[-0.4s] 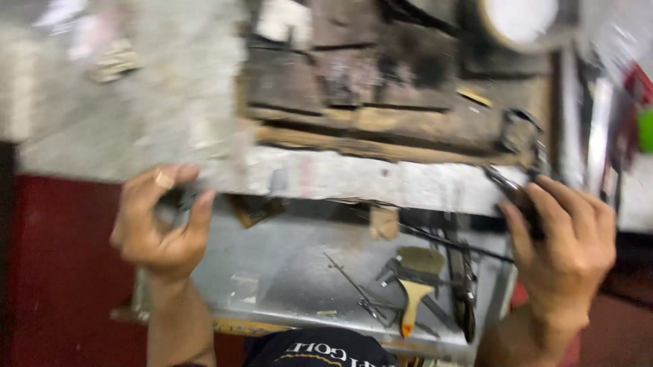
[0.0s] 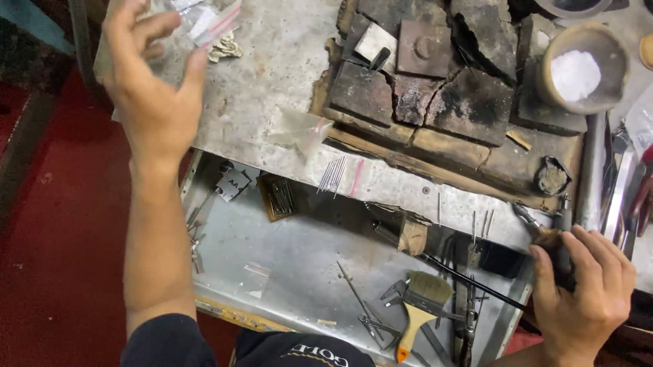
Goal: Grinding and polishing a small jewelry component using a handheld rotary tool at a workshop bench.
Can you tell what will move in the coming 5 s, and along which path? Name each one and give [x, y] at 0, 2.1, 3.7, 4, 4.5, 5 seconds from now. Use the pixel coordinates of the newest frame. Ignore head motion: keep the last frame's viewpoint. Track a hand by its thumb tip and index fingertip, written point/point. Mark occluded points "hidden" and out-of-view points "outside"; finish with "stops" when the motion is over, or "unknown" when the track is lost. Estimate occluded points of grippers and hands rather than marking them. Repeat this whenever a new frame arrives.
small clear zip bag with white label: [186, 6] [266, 182] [379, 275] [377, 272] [374, 271] [371, 271]
left hand: [209, 51]/[153, 7] [267, 184]/[245, 156] unknown

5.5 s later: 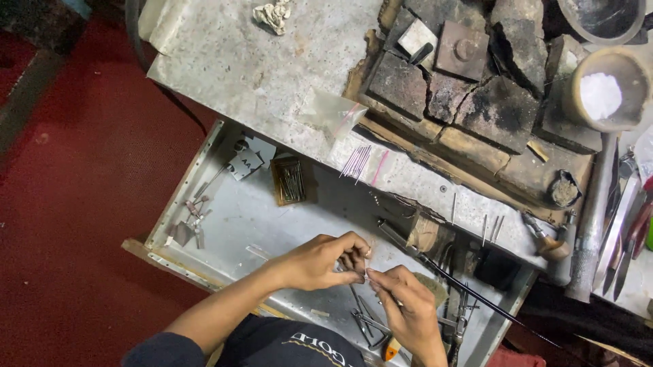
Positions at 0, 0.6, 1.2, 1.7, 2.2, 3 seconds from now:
small clear zip bag with white label: [365, 269] [375, 274] [374, 262] [379, 259] [376, 257] [372, 260]
left hand: [359, 282]/[366, 255] [369, 280]/[376, 257] [367, 267]/[372, 240] [363, 253]/[367, 230] [362, 257]/[370, 232] [359, 258]/[370, 235]
right hand: [373, 287]/[369, 270] [376, 282]/[384, 286] [373, 288]/[374, 278] [376, 277]/[376, 262] [381, 276]/[375, 266] [374, 274]/[372, 271]

